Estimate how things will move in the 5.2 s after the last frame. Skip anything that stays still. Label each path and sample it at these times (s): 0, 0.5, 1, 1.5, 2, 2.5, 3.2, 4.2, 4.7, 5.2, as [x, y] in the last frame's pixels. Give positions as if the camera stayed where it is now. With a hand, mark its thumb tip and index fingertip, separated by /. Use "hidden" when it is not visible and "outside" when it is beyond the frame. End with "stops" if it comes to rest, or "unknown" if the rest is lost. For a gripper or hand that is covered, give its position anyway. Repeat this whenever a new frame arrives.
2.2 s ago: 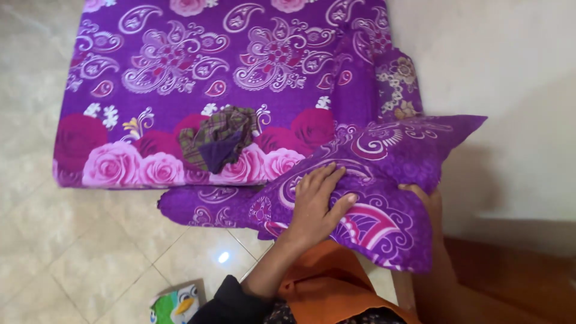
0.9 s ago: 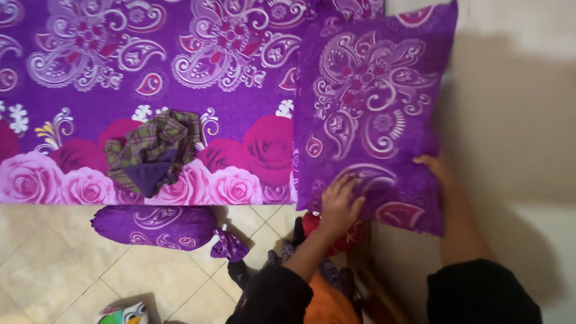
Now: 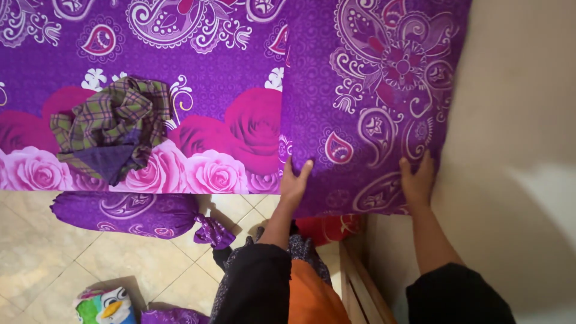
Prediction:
purple paisley pillow: [371, 95] [361, 96] [348, 86] [359, 103] [399, 107] [419, 117] [393, 110] [219, 322] hidden hidden
left hand: [311, 162]/[288, 156] [290, 158]/[293, 158] [304, 142]/[291, 132] [306, 119]/[294, 112] [366, 152]/[350, 112] [351, 176]/[322, 146] [363, 218]/[353, 166] outside outside outside
right hand: [402, 160]/[429, 150] [284, 129]/[288, 102] [331, 116]/[355, 72] [370, 132]/[397, 107] [369, 193]/[400, 174] [360, 206]/[386, 179] [369, 122]/[408, 92] outside outside outside

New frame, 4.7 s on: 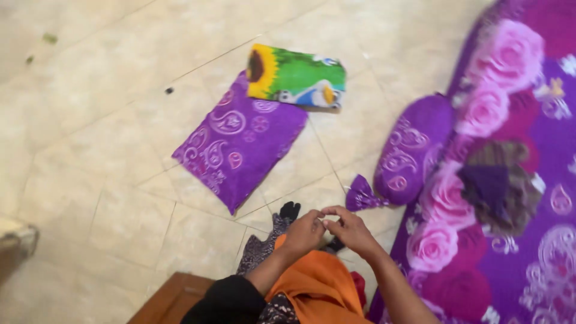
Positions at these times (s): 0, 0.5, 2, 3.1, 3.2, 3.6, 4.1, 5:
purple paisley pillow: [239, 141] [239, 141] [274, 131] [258, 88] [265, 81] [261, 44] outside outside
left hand: [323, 223]/[322, 216] [265, 161]/[260, 158] [229, 147]/[201, 121] outside outside outside outside outside
right hand: [325, 223]/[324, 213] [262, 158]/[261, 159] [243, 117]/[249, 127] [195, 21]/outside [218, 34]/[216, 8] outside outside outside

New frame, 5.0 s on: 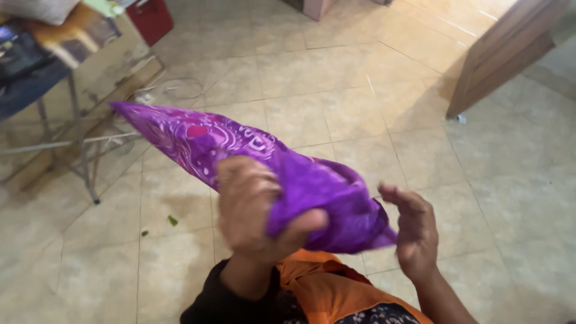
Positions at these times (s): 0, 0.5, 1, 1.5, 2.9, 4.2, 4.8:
purple paisley pillow: [288, 184] [251, 61] [323, 15] outside outside outside outside
left hand: [317, 215]/[287, 210] [336, 90]/[299, 80] outside outside outside outside outside
right hand: [401, 245]/[399, 190] [301, 113]/[308, 96] [379, 37]/[389, 28] outside outside outside outside

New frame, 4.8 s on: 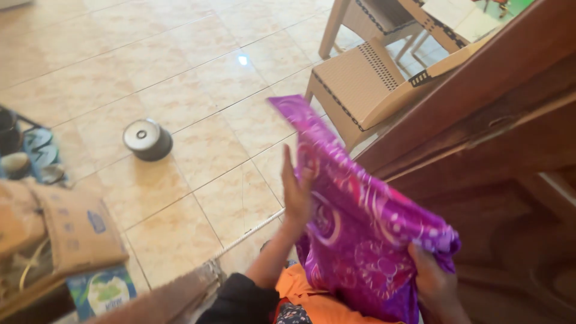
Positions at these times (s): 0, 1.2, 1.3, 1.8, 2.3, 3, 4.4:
purple paisley pillow: [364, 225] [184, 175] [187, 183] [230, 201] [162, 231] [179, 196] [93, 210]
left hand: [310, 172]/[286, 148] [266, 195]/[229, 189] [262, 207]/[226, 196] [192, 179]/[201, 162] [176, 192]/[164, 213] [131, 143]/[106, 145] [217, 234]/[212, 242]
right hand: [416, 245]/[415, 229] [257, 218]/[266, 190] [257, 226]/[267, 201] [273, 231]/[285, 212] [206, 229]/[180, 188] [218, 214]/[233, 208] [143, 197]/[119, 188]

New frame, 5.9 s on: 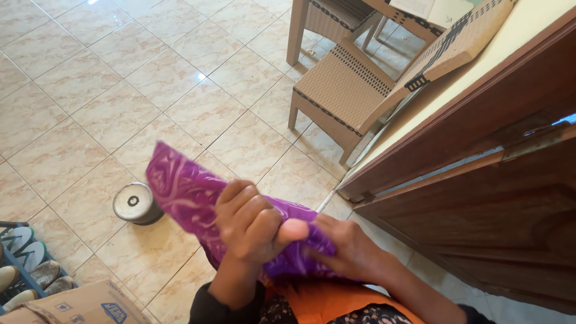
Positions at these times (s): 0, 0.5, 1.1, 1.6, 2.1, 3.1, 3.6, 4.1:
purple paisley pillow: [243, 221] [272, 176] [256, 163] [269, 230] [259, 283] [293, 317] [214, 319] [127, 320]
left hand: [309, 232]/[271, 227] [313, 212]/[264, 169] [270, 234]/[210, 230] [238, 244]/[212, 241] [262, 307]/[235, 306] outside/[268, 312] outside outside
right hand: [305, 255]/[299, 224] [319, 162]/[306, 166] [284, 149]/[254, 138] [315, 177]/[294, 170] [269, 238]/[254, 199] outside/[300, 319] outside/[240, 320] outside/[186, 313]

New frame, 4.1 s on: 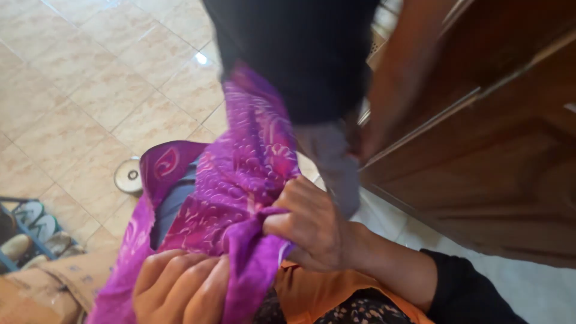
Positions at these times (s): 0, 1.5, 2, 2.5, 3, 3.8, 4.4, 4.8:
purple paisley pillow: [216, 212] [169, 175] [265, 227] [197, 199] [277, 199] [372, 270] [434, 308] outside
left hand: [240, 259]/[224, 254] [193, 204]/[64, 182] [263, 223]/[265, 219] [159, 203]/[176, 195] [256, 263]/[259, 262] [463, 264]/[500, 214] outside/[433, 323] outside
right hand: [268, 253]/[268, 224] [252, 111]/[237, 107] [311, 215]/[310, 192] [215, 296]/[257, 240] [269, 282]/[293, 281] outside outside outside

